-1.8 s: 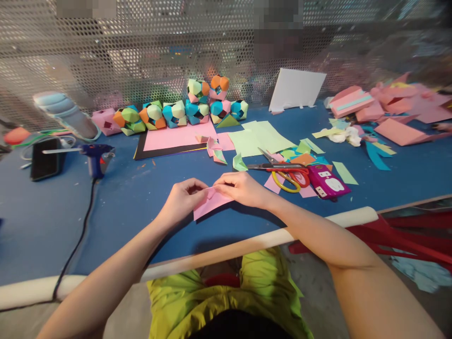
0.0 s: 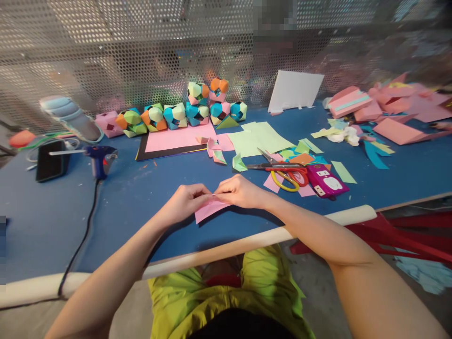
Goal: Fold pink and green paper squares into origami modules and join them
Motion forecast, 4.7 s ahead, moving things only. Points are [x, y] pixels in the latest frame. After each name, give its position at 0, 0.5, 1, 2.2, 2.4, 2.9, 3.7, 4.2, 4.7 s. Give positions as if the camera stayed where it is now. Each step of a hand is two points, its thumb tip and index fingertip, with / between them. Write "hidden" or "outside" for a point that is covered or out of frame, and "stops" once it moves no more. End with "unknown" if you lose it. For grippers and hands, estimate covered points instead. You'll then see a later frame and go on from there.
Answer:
pink origami paper square: [213, 207] [213, 211] [212, 204] [211, 194] [211, 193] [212, 194] [210, 190] stops
left hand: [212, 197]/[213, 201] [211, 199]/[211, 206] [209, 193]/[211, 198] [205, 184]/[199, 185] [205, 181]/[204, 178] [205, 184]/[205, 187] [202, 183]/[203, 185] stops
right hand: [215, 195]/[214, 201] [215, 199]/[222, 208] [217, 192]/[218, 199] [217, 185]/[207, 188] [218, 185]/[206, 186] [214, 181]/[207, 180] [212, 181]/[216, 181] [218, 187]/[207, 189] [212, 192]/[204, 187]

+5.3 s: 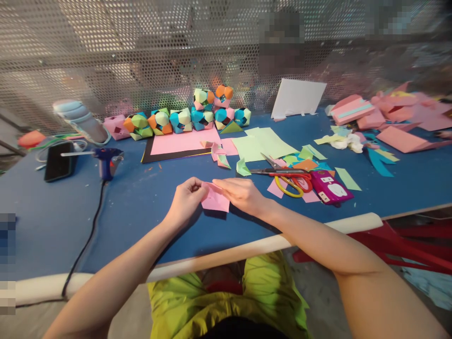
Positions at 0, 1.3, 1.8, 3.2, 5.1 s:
pink origami paper square: [215, 198] [221, 200] [222, 202] [222, 196] [187, 174]
right hand: [220, 190]/[210, 185] [217, 188]/[218, 193] [219, 187]/[219, 192] [218, 189]/[221, 193] [193, 178]/[194, 184]

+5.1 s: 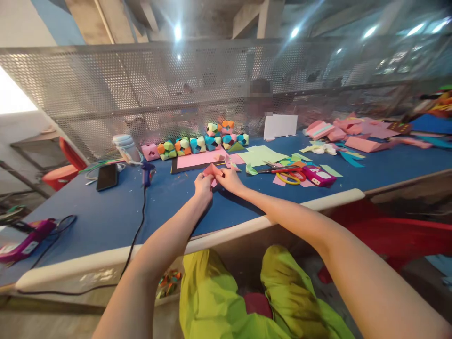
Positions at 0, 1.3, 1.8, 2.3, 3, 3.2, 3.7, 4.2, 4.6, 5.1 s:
pink origami paper square: [213, 173] [224, 174] [219, 178] [219, 177] [222, 176] [222, 175] [229, 179] [233, 181] stops
right hand: [217, 176]/[218, 180] [225, 172]/[227, 174] [226, 176]/[216, 176] [227, 176]/[217, 177] [223, 171]/[222, 174] [222, 169]/[223, 175] [229, 174]/[229, 178] [234, 177]/[237, 181] [232, 179]/[233, 182] [233, 177]/[238, 182]

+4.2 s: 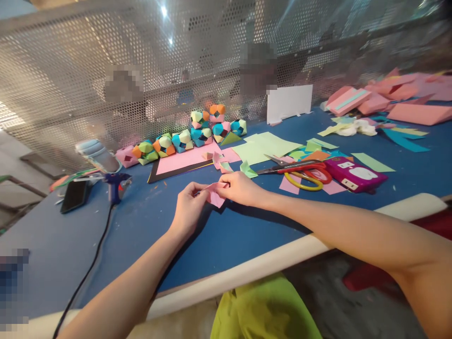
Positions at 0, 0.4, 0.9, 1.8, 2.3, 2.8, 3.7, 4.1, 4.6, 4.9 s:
left hand: [211, 190]/[209, 192] [214, 194]/[209, 195] [212, 194]/[208, 196] [209, 185]/[213, 185] [211, 185]/[215, 186] [213, 186]/[216, 187] [207, 182]/[213, 183] stops
right hand: [219, 188]/[224, 194] [216, 191]/[217, 196] [216, 189]/[222, 197] [212, 182]/[213, 193] [212, 185]/[213, 194] [213, 183]/[213, 190] [214, 184]/[216, 194] [213, 184]/[218, 192] stops

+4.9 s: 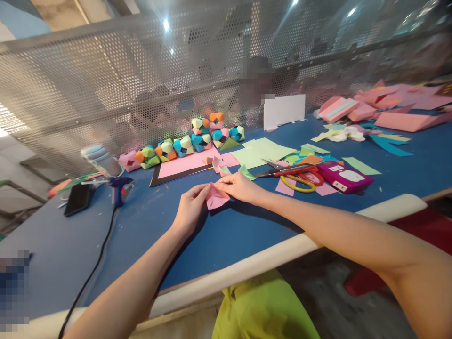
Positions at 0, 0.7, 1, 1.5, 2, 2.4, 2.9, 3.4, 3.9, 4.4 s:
left hand: [212, 186]/[215, 186] [212, 188]/[214, 190] [213, 189]/[215, 195] [207, 186]/[211, 190] [209, 186]/[211, 187] [207, 185]/[210, 186] [209, 187]/[212, 194] [212, 189]/[213, 191] [216, 192]/[216, 196] [220, 195]/[219, 199]
right hand: [214, 185]/[220, 196] [214, 189]/[213, 193] [213, 189]/[217, 197] [214, 190]/[219, 200] [214, 188]/[218, 199] [218, 188]/[220, 197] [215, 188]/[221, 199] [215, 187]/[214, 193] [214, 188]/[211, 190] [215, 190]/[215, 194]

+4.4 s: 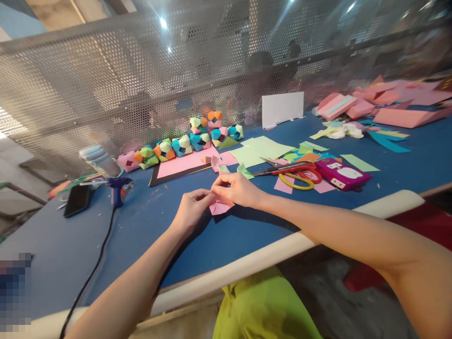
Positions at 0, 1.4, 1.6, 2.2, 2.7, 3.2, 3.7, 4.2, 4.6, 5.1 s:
pink origami paper square: [220, 204] [218, 202] [219, 202] [219, 206] [217, 202] [218, 203] [217, 203] [212, 194] [213, 196] [211, 192]
left hand: [218, 194]/[218, 199] [212, 191]/[215, 195] [214, 191]/[215, 197] [216, 192]/[216, 197] [214, 192]/[214, 195] [217, 192]/[216, 195] [215, 190]/[216, 193] [206, 185]/[207, 188] [210, 188]/[211, 190] [209, 186]/[210, 190]
right hand: [213, 189]/[214, 193] [213, 189]/[214, 191] [214, 190]/[215, 192] [215, 189]/[216, 192] [213, 192]/[221, 200] [216, 197]/[226, 202] [217, 196]/[227, 202] [213, 186]/[220, 197] [214, 187]/[215, 194] [215, 183]/[217, 191]

